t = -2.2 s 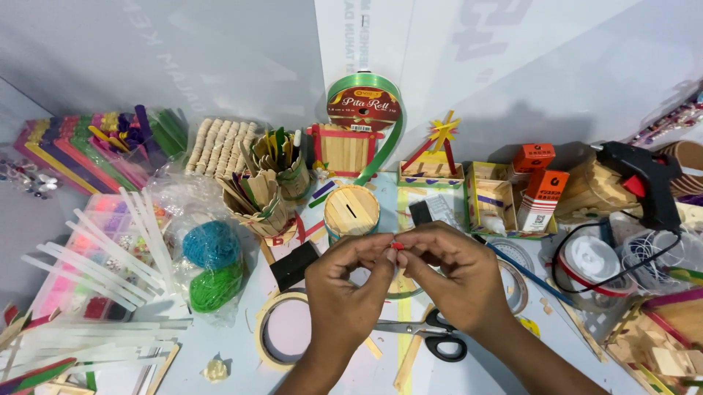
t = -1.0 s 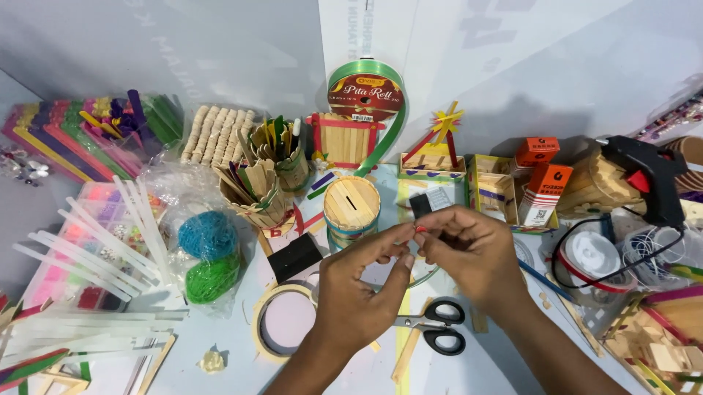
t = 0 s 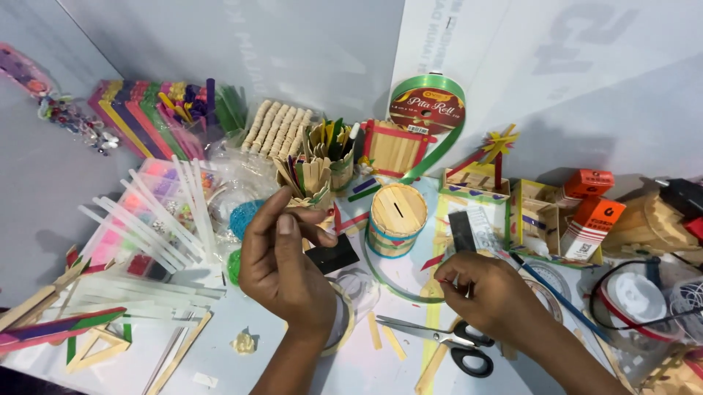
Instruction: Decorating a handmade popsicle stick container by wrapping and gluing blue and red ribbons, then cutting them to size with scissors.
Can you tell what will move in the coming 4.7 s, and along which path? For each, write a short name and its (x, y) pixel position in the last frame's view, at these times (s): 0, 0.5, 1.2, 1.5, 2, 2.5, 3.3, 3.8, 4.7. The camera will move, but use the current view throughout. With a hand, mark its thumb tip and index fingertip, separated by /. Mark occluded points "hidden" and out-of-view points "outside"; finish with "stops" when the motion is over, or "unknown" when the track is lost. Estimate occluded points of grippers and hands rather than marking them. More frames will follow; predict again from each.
red popsicle stick: hidden hidden hidden hidden hidden hidden hidden (284, 164) (339, 165)
round popsicle stick coin bank: (397, 219) (397, 219) (397, 219) (397, 219) (414, 219) stops
left hand: (282, 223)/(284, 192) (317, 212)/(318, 191) (340, 212)/(344, 194) (413, 228)/(367, 185) (429, 244)/(374, 195) (296, 179)/(305, 159) (280, 171)/(295, 165) (275, 132)/(278, 135) (308, 111)/(306, 116)
right hand: (444, 285)/(443, 286) (434, 239)/(430, 223) (441, 265)/(444, 264) (446, 261)/(451, 264) (449, 265)/(447, 270) (434, 266)/(444, 271) (430, 262)/(447, 269) stops

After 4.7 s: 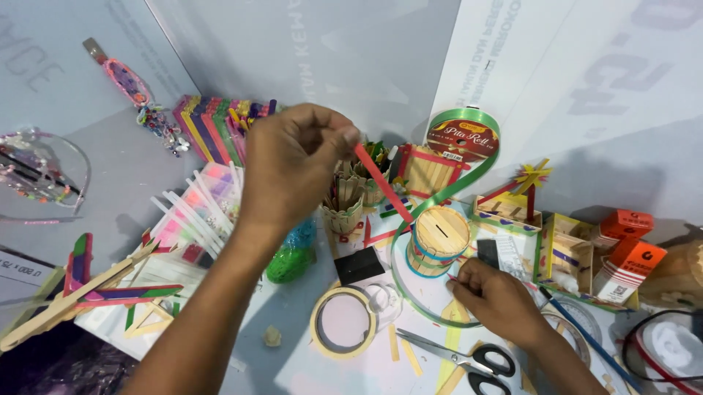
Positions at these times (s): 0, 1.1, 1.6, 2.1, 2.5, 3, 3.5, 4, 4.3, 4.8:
red popsicle stick: (380, 180) (454, 254) (462, 287) (446, 285) (436, 281) (477, 326) (480, 328) (475, 333) (475, 338) (469, 343)
black-handled scissors: (461, 360) (461, 360) (461, 360) (463, 361) (490, 355) (519, 335) (513, 330) (514, 333) (516, 336) (524, 343)
left hand: (359, 133)/(356, 137) (460, 245)/(450, 232) (470, 264)/(477, 258) (460, 267)/(455, 249) (448, 258)/(443, 238) (497, 305)/(492, 289) (500, 306)/(501, 294) (499, 310)/(499, 297) (502, 318)/(501, 304) (500, 324)/(501, 314)
right hand: (452, 286)/(468, 293) (455, 296)/(442, 309) (460, 320)/(445, 339) (487, 391)/(467, 350) (508, 388)/(489, 356) (508, 368)/(498, 323) (499, 356)/(491, 314) (501, 363)/(492, 324) (503, 368)/(496, 328) (508, 376)/(500, 341)

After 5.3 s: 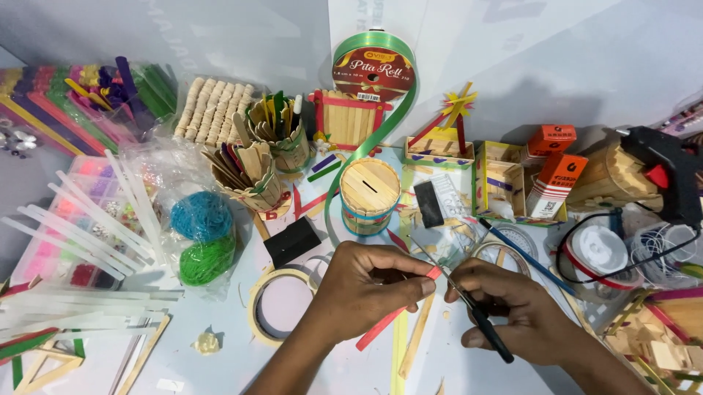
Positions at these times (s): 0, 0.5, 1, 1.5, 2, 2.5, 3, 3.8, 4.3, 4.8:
red popsicle stick: (399, 311) (420, 254) (362, 261) (361, 268) (364, 267) (366, 265) (370, 260) (375, 256) (380, 240) (390, 237)
black-handled scissors: (461, 294) (477, 269) (435, 284) (437, 290) (445, 292) (456, 299) (457, 297) (471, 254) (479, 253) (472, 251)
left hand: (433, 285)/(436, 272) (404, 268)/(406, 224) (408, 263)/(411, 252) (414, 258)/(417, 271) (419, 261)/(418, 281) (422, 266)/(417, 286) (424, 269)/(419, 288) (431, 272)/(422, 288) (410, 255)/(421, 249) (415, 253)/(421, 261)
right hand: (462, 338)/(445, 301) (471, 306)/(458, 274) (414, 325)/(415, 279) (429, 332)/(418, 286) (442, 336)/(430, 290) (449, 344)/(437, 303) (454, 350)/(445, 312) (433, 278)/(455, 271) (445, 277)/(461, 262) (435, 272)/(456, 261)

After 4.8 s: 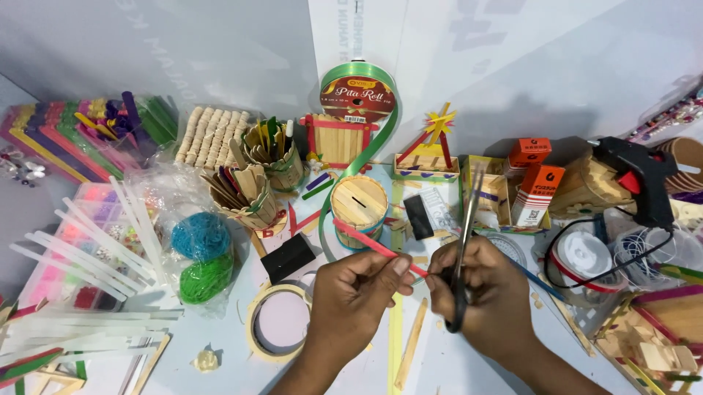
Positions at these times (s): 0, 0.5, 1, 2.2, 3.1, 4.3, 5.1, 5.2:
red popsicle stick: (381, 249) (360, 243) (368, 245) (376, 245) (376, 246) (381, 250) (335, 233) (329, 230)
black-handled scissors: (459, 260) (443, 294) (433, 292) (435, 298) (432, 294) (433, 294) (433, 291) (438, 288)
left hand: (404, 264)/(411, 271) (382, 248)/(398, 257) (390, 253)/(395, 271) (403, 261)/(402, 260) (404, 260)/(400, 270) (408, 266)/(406, 268) (370, 250)/(368, 254) (365, 246)/(363, 251)
right hand: (425, 281)/(444, 270) (425, 322)/(423, 307) (417, 331)/(416, 312) (417, 332)/(421, 313) (414, 330)/(427, 319) (413, 328)/(435, 323) (411, 337)/(435, 307) (418, 326)/(444, 301)

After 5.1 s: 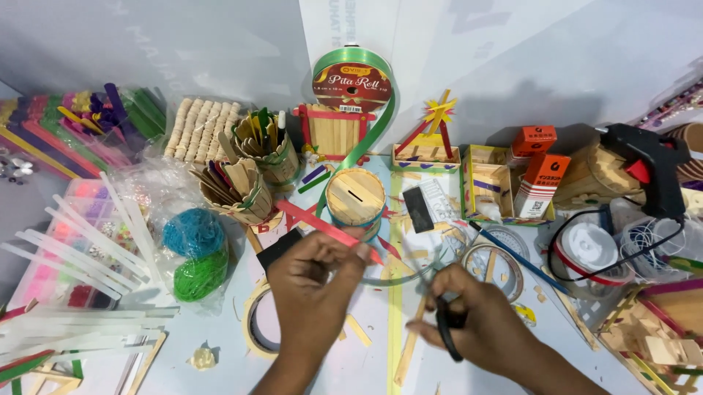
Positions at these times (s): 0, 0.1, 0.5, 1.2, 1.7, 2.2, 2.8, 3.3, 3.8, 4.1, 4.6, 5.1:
red popsicle stick: (330, 232) (323, 228) (320, 229) (331, 231) (316, 224) stops
left hand: (366, 248)/(364, 252) (361, 244)/(358, 249) (359, 242)/(359, 248) (362, 238)/(363, 256) (347, 233)/(353, 225) stops
right hand: (410, 335)/(435, 304) (418, 323)/(444, 298) (423, 323)/(447, 285) (423, 282)/(429, 293) (393, 211)/(398, 215) (393, 214)/(396, 215) (395, 214)/(399, 222) (395, 215)/(396, 225) (391, 211)/(398, 221) (398, 207)/(389, 213) (399, 216)/(409, 216) (399, 221)/(408, 216)

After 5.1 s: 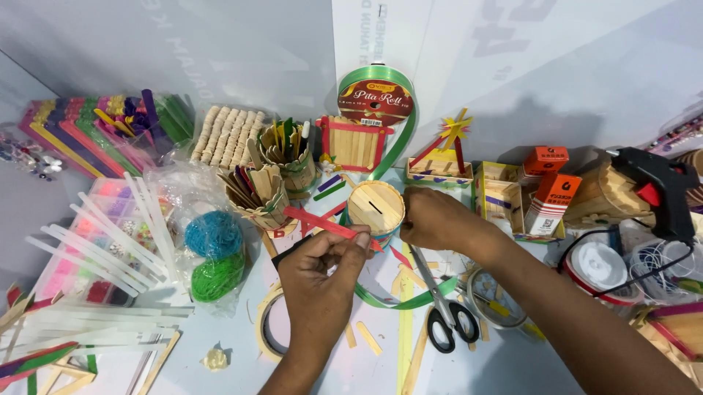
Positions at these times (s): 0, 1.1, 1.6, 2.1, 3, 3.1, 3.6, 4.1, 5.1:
red popsicle stick: (334, 228) (335, 229) (362, 238) (373, 243) (369, 257) (379, 273) (405, 281) (401, 278) (402, 272)
left hand: (364, 239)/(370, 233) (365, 236)/(371, 231) (391, 252)/(394, 258) (404, 257)/(404, 263) (370, 246)/(376, 230) (380, 254)/(382, 233) (412, 284)/(421, 288) (402, 268)/(411, 273) (405, 274)/(409, 273)
right hand: (412, 230)/(421, 226) (409, 211)/(405, 204) (421, 258)/(419, 253) (418, 260)/(417, 258) (421, 260)/(420, 256) (430, 263)/(428, 263) (428, 277)/(422, 279) (424, 273)/(406, 263) (420, 272)/(404, 253)

